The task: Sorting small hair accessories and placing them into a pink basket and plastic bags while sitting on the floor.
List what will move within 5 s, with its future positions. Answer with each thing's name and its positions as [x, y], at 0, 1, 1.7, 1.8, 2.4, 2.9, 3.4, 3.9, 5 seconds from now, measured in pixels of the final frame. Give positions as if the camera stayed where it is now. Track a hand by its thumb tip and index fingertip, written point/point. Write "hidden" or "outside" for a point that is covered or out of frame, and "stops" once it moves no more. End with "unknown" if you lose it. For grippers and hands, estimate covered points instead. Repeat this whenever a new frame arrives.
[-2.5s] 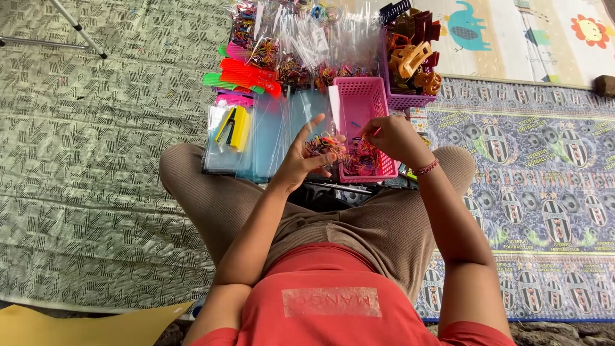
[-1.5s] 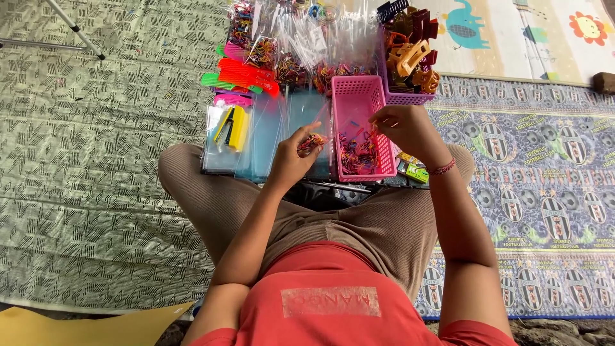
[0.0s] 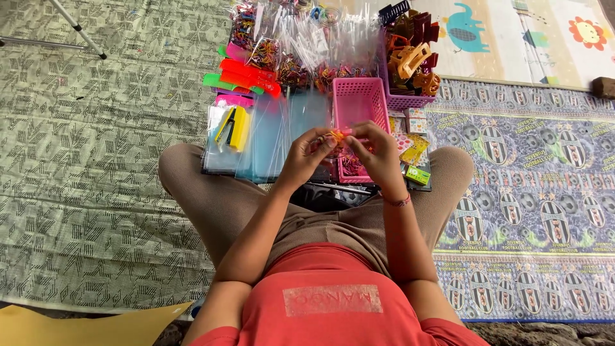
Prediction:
clear plastic bag of colorful hair elastics: [334, 140] [338, 143] [335, 148] [336, 149] [340, 143] [338, 137] [341, 133] [338, 140] [353, 53]
left hand: [332, 141]/[336, 134] [335, 146]/[333, 139] [332, 143]/[334, 141] [333, 144]/[337, 139] [336, 154]/[336, 150] [326, 145]/[325, 150] [333, 149]/[330, 149] [329, 150]/[333, 138] [321, 157]/[326, 148]
right hand: [344, 137]/[345, 136] [345, 144]/[347, 140] [340, 151]/[343, 147] [340, 149]/[344, 146] [341, 149]/[349, 145] [342, 152]/[345, 146] [339, 152]/[347, 151] [348, 142]/[347, 135] [370, 45]/[370, 45]

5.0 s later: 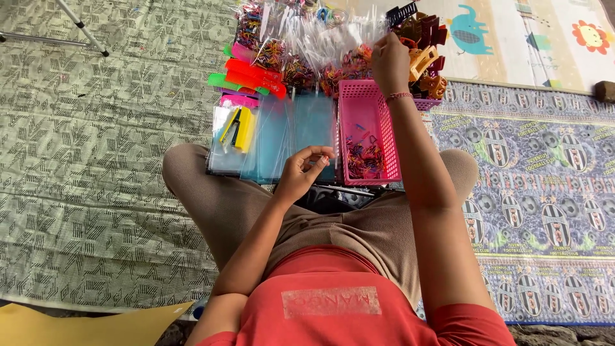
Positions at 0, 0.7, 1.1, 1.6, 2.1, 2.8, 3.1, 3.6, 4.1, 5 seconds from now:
clear plastic bag of colorful hair elastics: [360, 56] [361, 62] [368, 67] stops
small clear plastic bag: hidden hidden hidden [279, 124] [283, 124] [336, 155] [336, 152] [325, 153] [328, 153] [329, 149]
left hand: [327, 161]/[332, 152] [328, 162]/[332, 152] [301, 151]/[302, 135] [295, 139]/[289, 137] [290, 131]/[298, 125] [304, 151]/[298, 131] [301, 149]/[294, 136] [327, 164]/[318, 153] [337, 178]/[325, 146] [315, 167]/[335, 163]
right hand: [377, 48]/[378, 48] [380, 61]/[392, 35] [391, 107]/[393, 85] [366, 140]/[361, 131] [365, 140]/[361, 127] [381, 136]/[369, 136] [374, 140]/[366, 144] [328, 170]/[340, 173] [324, 174]/[333, 176] [328, 167]/[337, 170]

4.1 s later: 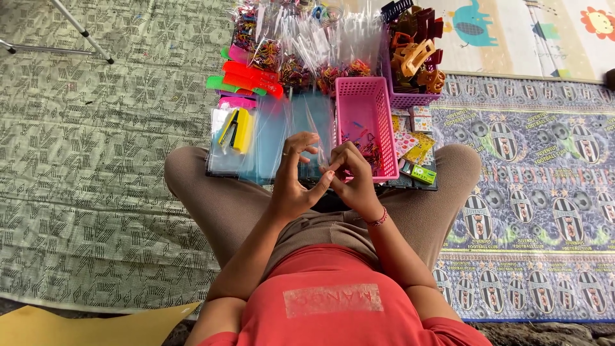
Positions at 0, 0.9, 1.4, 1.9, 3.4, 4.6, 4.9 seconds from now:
small clear plastic bag: [323, 146] [324, 142] [323, 161] [323, 153] [286, 134] stops
left hand: [332, 171]/[318, 139] [310, 160]/[330, 155] [317, 167]/[317, 154] [291, 159]/[296, 146] [260, 148]/[268, 126] [267, 150]/[274, 127] [267, 150]/[274, 128]
right hand: [320, 168]/[329, 169] [324, 160]/[332, 163] [347, 150]/[340, 131] [354, 146]/[374, 115] [349, 135]/[348, 125] [373, 139]/[369, 142] [367, 159]/[352, 172]

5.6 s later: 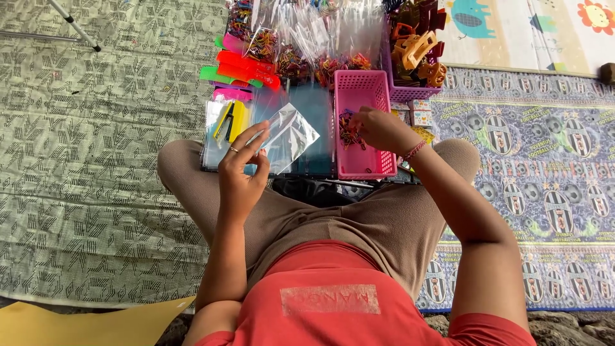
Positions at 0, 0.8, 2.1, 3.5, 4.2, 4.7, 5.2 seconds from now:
right hand: [360, 130]/[352, 127] [367, 119]/[358, 117] [351, 145]/[347, 125] [351, 114]/[342, 107] [352, 113]/[341, 108] [351, 112]/[347, 94] [350, 119]/[344, 94]

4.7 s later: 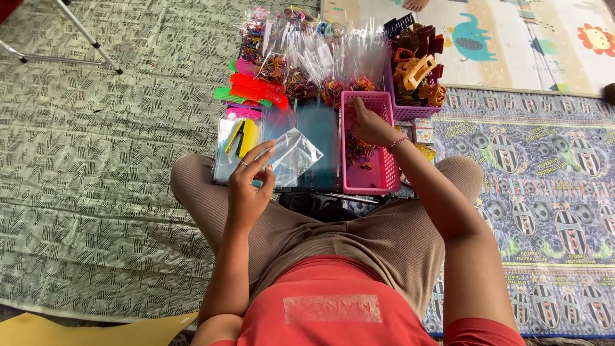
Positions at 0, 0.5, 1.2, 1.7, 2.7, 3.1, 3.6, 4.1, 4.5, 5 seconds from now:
small clear plastic bag: [292, 157] [291, 156] [292, 160] [303, 159] [355, 130] [360, 130] [355, 122] [349, 116] [350, 112] [360, 124]
left hand: [268, 169]/[276, 147] [265, 169]/[274, 147] [267, 172]/[276, 150] [277, 169]/[290, 148] [354, 127]/[365, 119] [361, 126]/[373, 109] [348, 118]/[357, 94] [338, 113]/[345, 87] [339, 107]/[346, 82] [360, 117]/[371, 96]
right hand: [354, 124]/[350, 106] [353, 130]/[347, 106] [356, 141]/[355, 142] [364, 152]/[356, 144] [368, 118]/[362, 114] [379, 128]/[373, 123] [397, 103]/[388, 97] [356, 158]/[359, 148] [374, 143]/[369, 141] [384, 108]/[378, 101]

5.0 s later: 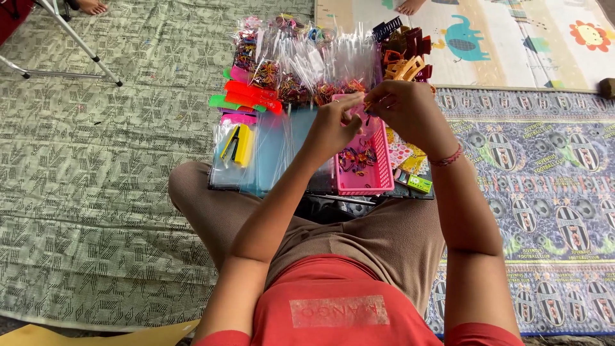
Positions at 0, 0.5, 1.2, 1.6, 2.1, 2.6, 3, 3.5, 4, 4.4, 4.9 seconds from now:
small clear plastic bag: [352, 123] [356, 125] [356, 145] [347, 159] [318, 148] [311, 147] [314, 151] [321, 153] [314, 146] stops
left hand: [352, 116]/[362, 96] [354, 119]/[364, 96] [352, 151]/[331, 94] [348, 174]/[354, 150] [327, 158]/[326, 138] [318, 156]/[319, 136] [317, 159]/[321, 140] [323, 163]/[327, 143] [323, 156]/[321, 139] stops
right hand: [375, 106]/[368, 100] [376, 111]/[366, 107] [375, 127]/[371, 125] [356, 132]/[352, 130] [349, 151]/[346, 136] [352, 140]/[348, 144] [377, 115]/[370, 108] [351, 132]/[345, 128] [368, 113]/[358, 111] [351, 168]/[349, 148] [363, 131]/[357, 129]

